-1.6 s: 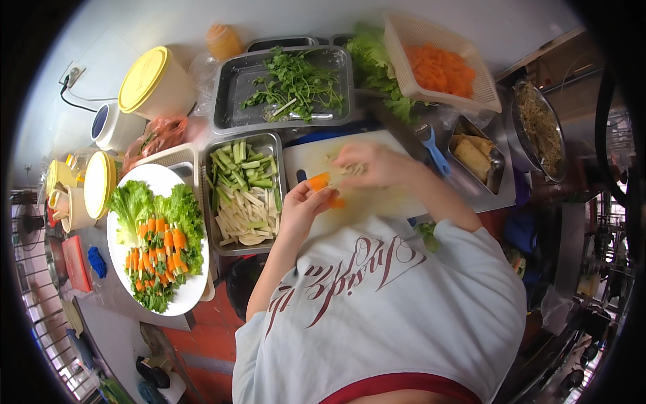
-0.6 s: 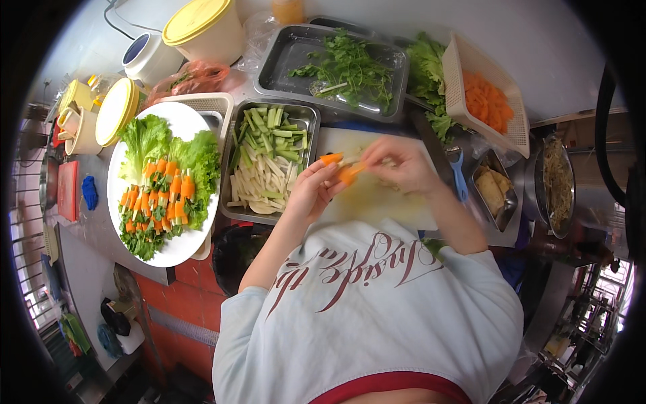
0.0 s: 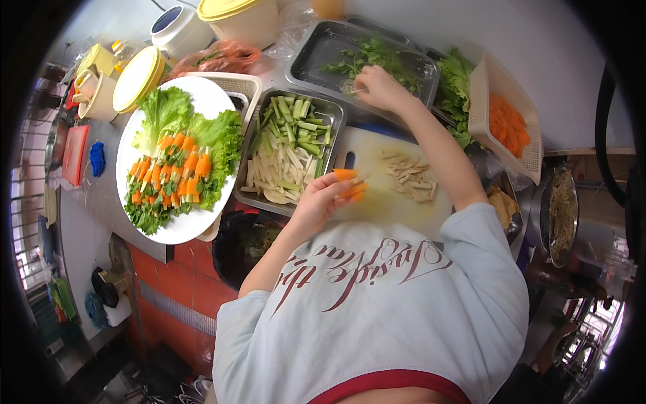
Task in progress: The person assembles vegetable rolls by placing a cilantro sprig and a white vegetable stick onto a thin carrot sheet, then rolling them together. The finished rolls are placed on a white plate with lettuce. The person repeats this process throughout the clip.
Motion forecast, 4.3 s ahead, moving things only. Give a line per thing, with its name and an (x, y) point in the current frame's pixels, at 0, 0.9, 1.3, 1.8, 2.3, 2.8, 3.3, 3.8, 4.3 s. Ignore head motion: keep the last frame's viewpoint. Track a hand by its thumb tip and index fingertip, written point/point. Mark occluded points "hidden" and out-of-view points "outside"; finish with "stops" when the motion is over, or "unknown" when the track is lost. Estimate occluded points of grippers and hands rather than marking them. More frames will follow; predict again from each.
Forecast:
thin orange carrot sheet: (345, 175) (321, 190) (308, 174) (321, 168) (316, 174) (319, 176) (321, 177) stops
white vegetable stick: (358, 180) (335, 191) (318, 177) (333, 176) (330, 181) (331, 187) (331, 190) stops
small orange carrot piece: (355, 189) (331, 203) (320, 185) hidden hidden hidden hidden hidden hidden
green cucumber stick: hidden hidden (307, 131) (334, 168) (332, 175) (335, 178) (334, 179) stops
left hand: (346, 182)/(353, 176) (320, 196)/(331, 186) (303, 178)/(315, 172) (326, 176)/(330, 165) (322, 182)/(327, 171) (323, 183)/(329, 174) (324, 184)/(330, 176) stops
right hand: (362, 92)/(362, 87) (288, 134)/(296, 127) (314, 132)/(314, 127) (343, 132)/(342, 127) (366, 74)/(368, 71) (390, 50)/(393, 51) (380, 57)/(382, 56) (391, 41)/(392, 44) (384, 44)/(385, 43)

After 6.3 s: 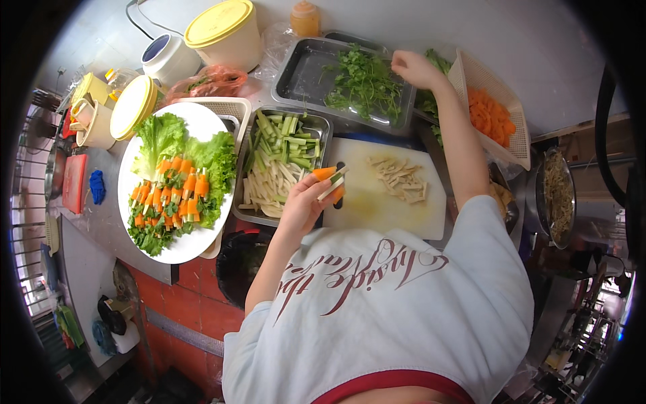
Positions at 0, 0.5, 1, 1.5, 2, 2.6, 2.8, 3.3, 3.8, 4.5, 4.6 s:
thin orange carrot sheet: (324, 174) (325, 174) (325, 155) (333, 149) (328, 166) (320, 154) stops
white vegetable stick: (332, 188) (332, 188) (332, 170) (343, 160) (338, 175) (331, 162) (325, 165) (328, 167) stops
green cucumber stick: (337, 176) (338, 176) (337, 158) (345, 153) (339, 168) (331, 155) (330, 155) hidden hidden (329, 164) (329, 164)
green cilantro sprig: hidden hidden hidden (366, 60) (369, 69) (359, 84) (337, 113) (315, 158) (325, 162) stops
left hand: (327, 181)/(333, 174) (327, 180)/(334, 172) (326, 162)/(333, 154) (335, 157)/(342, 147) (329, 173)/(337, 163) (322, 160)/(329, 152) (316, 157)/(327, 152) (323, 161)/(330, 155) (321, 164)/(326, 152) (326, 173)/(330, 157) (325, 173)/(329, 158)
right hand: (395, 54)/(394, 56) (400, 41)/(399, 47) (389, 43)/(385, 51) (384, 42)/(381, 50) (399, 41)/(392, 45) (384, 73)/(382, 79) (357, 116)/(357, 119) (337, 165)/(337, 159) (338, 172)/(330, 157) (325, 145)/(322, 154) (325, 145)/(321, 153)

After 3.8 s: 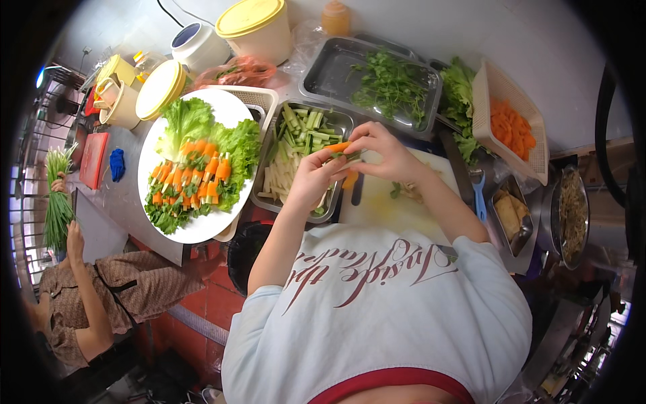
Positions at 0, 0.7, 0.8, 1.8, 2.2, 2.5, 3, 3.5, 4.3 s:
thin orange carrot sheet: (339, 147) (343, 150) (342, 148) (347, 147) (346, 147) (348, 146) (347, 150) (350, 153) (351, 156)
white vegetable stick: (351, 163) (352, 164) (352, 164) (334, 153) (336, 149) (336, 149) (336, 151) (337, 153) (339, 157)
green cilantro sprig: (346, 156) (344, 159) (344, 158) (359, 143) (360, 146) (360, 148) hidden hidden hidden
right hand: (357, 166)/(351, 151) (347, 139)/(343, 148) (347, 139)/(343, 147) (356, 152)/(351, 140) (364, 147)/(355, 130) (368, 144)/(358, 137) (359, 155)/(355, 144) stops

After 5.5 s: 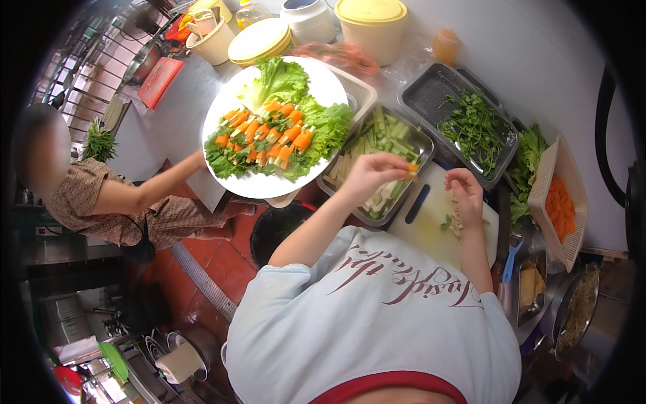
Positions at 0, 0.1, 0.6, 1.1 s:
thin orange carrot sheet: (412, 168) (372, 135) (261, 105) hidden
left hand: (399, 172)/(403, 165) (362, 144)/(365, 138) (263, 107)/(254, 105) (342, 141)/(341, 132)
right hand: (452, 182)/(449, 175) (462, 184)/(459, 178) (479, 195)/(473, 191) (537, 208)/(536, 201)

